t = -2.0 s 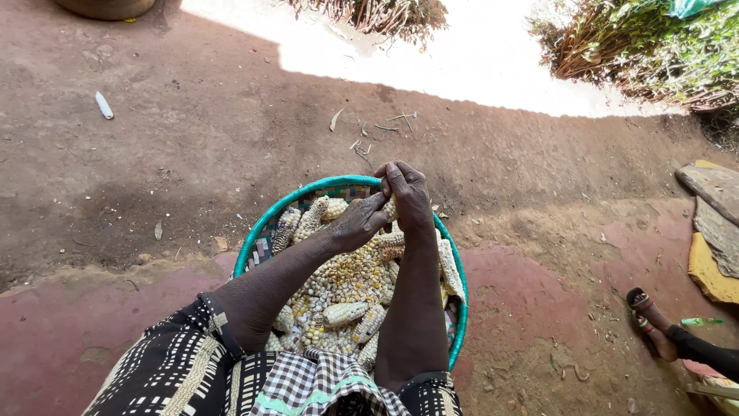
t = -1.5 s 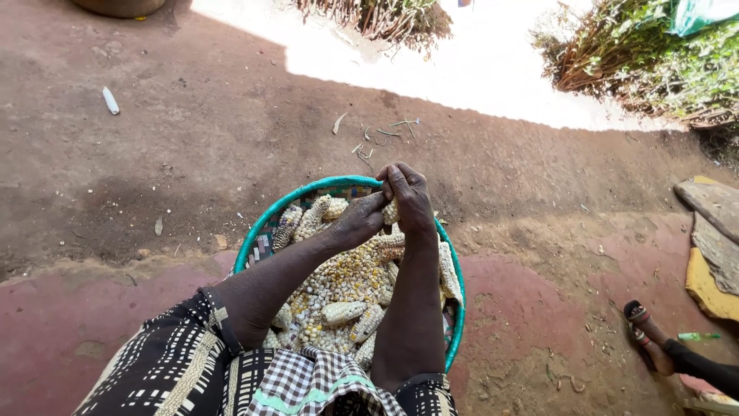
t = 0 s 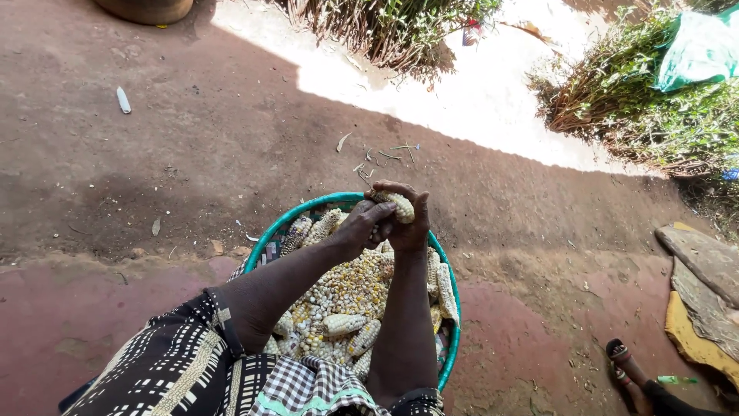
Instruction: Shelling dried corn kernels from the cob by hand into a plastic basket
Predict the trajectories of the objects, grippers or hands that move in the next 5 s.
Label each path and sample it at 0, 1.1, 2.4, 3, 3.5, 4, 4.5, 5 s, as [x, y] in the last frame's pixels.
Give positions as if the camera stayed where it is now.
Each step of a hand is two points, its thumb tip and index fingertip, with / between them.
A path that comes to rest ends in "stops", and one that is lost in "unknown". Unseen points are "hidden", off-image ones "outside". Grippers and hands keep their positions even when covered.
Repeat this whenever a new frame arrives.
small dried corn cob: [396, 205] [383, 203] [384, 201] [386, 201] [383, 202] [384, 199] [385, 200] [381, 207]
left hand: [395, 201]/[389, 222] [382, 209]/[385, 212] [380, 219]/[384, 215] [384, 212]/[386, 208] [382, 215]/[381, 219] [387, 211]/[388, 216] [386, 212]/[386, 222] [393, 203]/[388, 218]
right hand: [430, 192]/[387, 186] [406, 185]/[370, 191] [403, 185]/[367, 190] [410, 186]/[380, 186] [409, 186]/[384, 192] [410, 184]/[386, 187] [411, 184]/[383, 189] [402, 191]/[371, 199]

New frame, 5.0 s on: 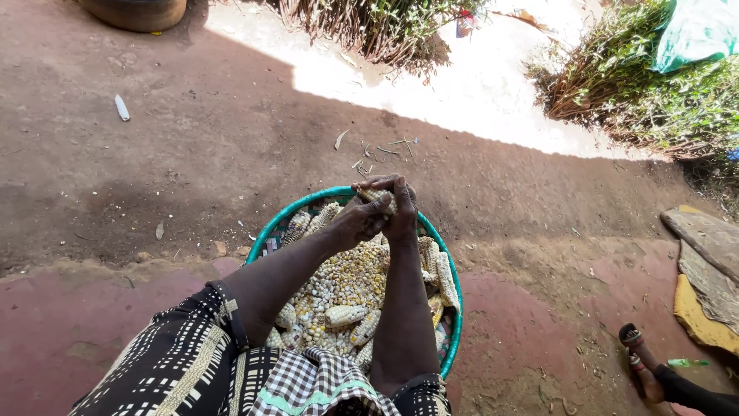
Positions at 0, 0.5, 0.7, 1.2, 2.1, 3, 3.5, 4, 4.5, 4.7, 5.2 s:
small dried corn cob: [380, 199] [380, 201] [383, 202] [389, 205] [396, 204] [393, 206] [392, 208] [386, 203] [382, 198] stops
left hand: [391, 194]/[387, 210] [394, 204]/[386, 218] [396, 211]/[386, 220] [392, 226]/[388, 227] [393, 197]/[386, 215] [395, 196]/[391, 221] [399, 221]/[383, 222] [400, 205]/[388, 223] [392, 190]/[381, 213] [393, 188]/[387, 213] [394, 195]/[389, 216]
right hand: [400, 181]/[369, 191] [405, 178]/[375, 192] [404, 177]/[377, 194] [412, 177]/[383, 191] [418, 176]/[389, 191] [401, 183]/[389, 186] [397, 188]/[389, 187] [391, 187]/[382, 183] [391, 187]/[375, 176] [397, 182]/[376, 185] [405, 174]/[370, 191]

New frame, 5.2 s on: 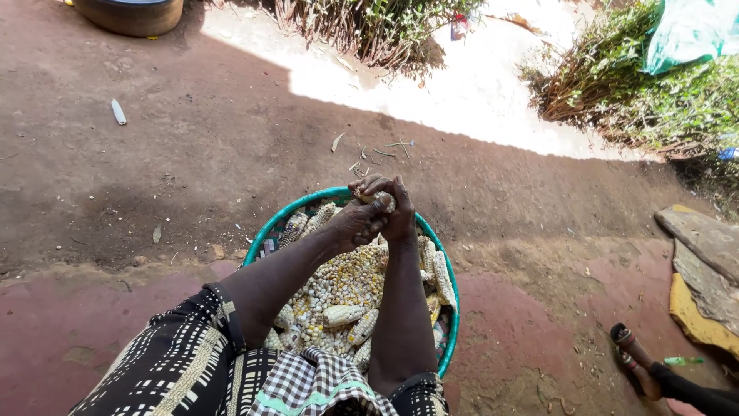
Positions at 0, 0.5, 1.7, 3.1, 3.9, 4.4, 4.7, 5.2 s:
left hand: [390, 196]/[385, 217] [386, 211]/[384, 220] [390, 198]/[384, 213] [397, 207]/[384, 213] [386, 217]/[377, 214] [392, 207]/[383, 217] [395, 216]/[385, 218] [390, 222]/[380, 226]
right hand: [401, 175]/[367, 192] [403, 174]/[372, 191] [405, 175]/[366, 198] [391, 184]/[375, 191] [387, 188]/[382, 190] stops

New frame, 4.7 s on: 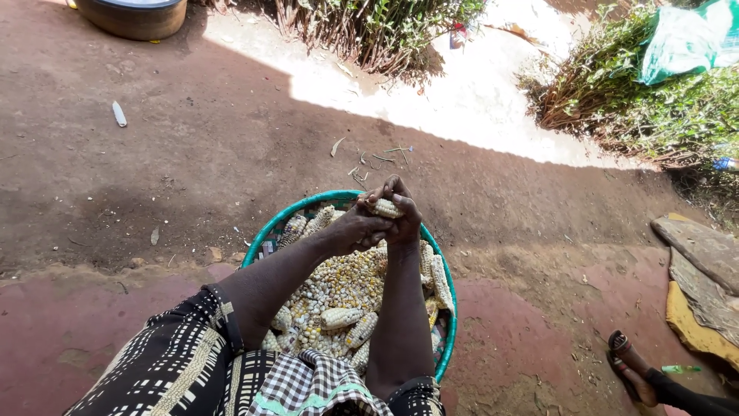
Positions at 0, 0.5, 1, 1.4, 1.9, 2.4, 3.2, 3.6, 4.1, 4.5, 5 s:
small dried corn cob: [386, 208] [385, 208] [377, 206] [375, 197] [379, 200] [376, 198] [379, 201] [376, 207] [379, 206] [367, 197] [368, 199]
left hand: [395, 218]/[386, 220] [390, 224]/[380, 228] [393, 215]/[382, 220] [393, 192]/[386, 209] [394, 213]/[383, 217] [386, 210]/[374, 220] [388, 208]/[381, 214] [387, 216]/[372, 216] [384, 228]/[378, 225] [387, 192]/[381, 211] [386, 216]/[375, 217]
right hand: [394, 195]/[387, 189] [391, 194]/[385, 192] [388, 196]/[376, 197] [390, 190]/[369, 187] [400, 177]/[378, 193] [394, 178]/[370, 192] [387, 189]/[363, 196] [393, 185]/[373, 205] [404, 180]/[379, 200] [399, 192]/[368, 191] [381, 190]/[370, 194]

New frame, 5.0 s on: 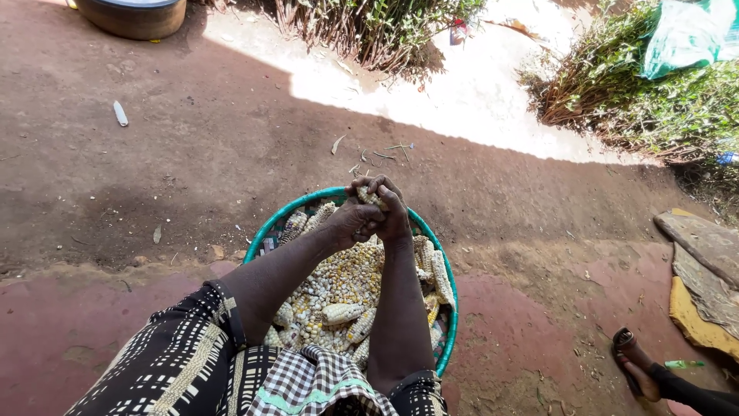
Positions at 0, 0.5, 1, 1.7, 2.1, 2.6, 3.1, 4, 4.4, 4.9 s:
left hand: [388, 213]/[377, 214] [390, 193]/[382, 213] [383, 204]/[374, 211] [382, 210]/[380, 216] [389, 191]/[382, 209] [389, 205]/[380, 213] [386, 206]/[378, 209] [387, 192]/[380, 211] [390, 196]/[380, 212] [383, 182]/[375, 205]
right hand: [382, 187]/[371, 191] [385, 188]/[375, 182] [382, 176]/[374, 177] [384, 186]/[379, 173] [387, 185]/[384, 169] [386, 184]/[384, 171] [384, 186]/[380, 173] [392, 184]/[390, 168] [392, 185]/[390, 167] [383, 181]/[386, 163]

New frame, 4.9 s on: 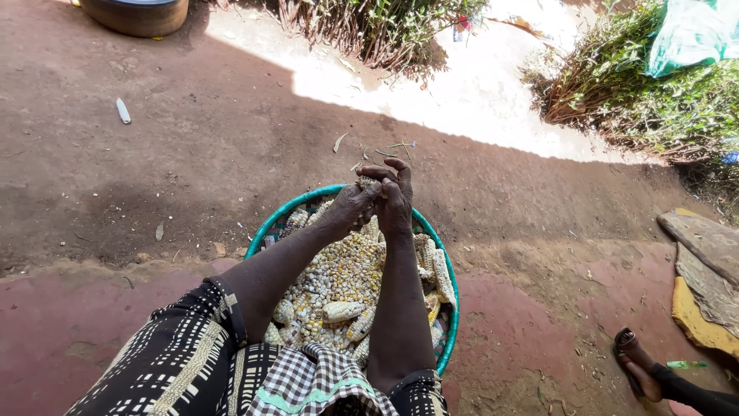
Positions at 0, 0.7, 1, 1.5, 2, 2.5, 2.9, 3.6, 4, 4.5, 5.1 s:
small dried corn cob: [368, 184] [372, 182] [377, 189] [381, 178] [380, 176] [385, 177] [376, 177] [375, 179] [389, 175] [384, 177] [380, 178]
left hand: [384, 180]/[376, 203] [380, 179]/[372, 200] [387, 184]/[375, 203] [378, 179]/[380, 200] [369, 175]/[372, 192] [370, 172]/[375, 192] [353, 163]/[361, 183] [362, 171]/[362, 187] [375, 176]/[374, 182] [367, 171]/[368, 179] [363, 167]/[366, 178]
right hand: [384, 178]/[387, 160] [402, 170]/[370, 158] [387, 174]/[365, 162] [386, 171]/[382, 159] [385, 172]/[386, 162] [390, 170]/[397, 163] [373, 172]/[382, 162] [367, 176]/[377, 166] [387, 171]/[394, 165] [379, 169]/[387, 163] [377, 171]/[386, 164]

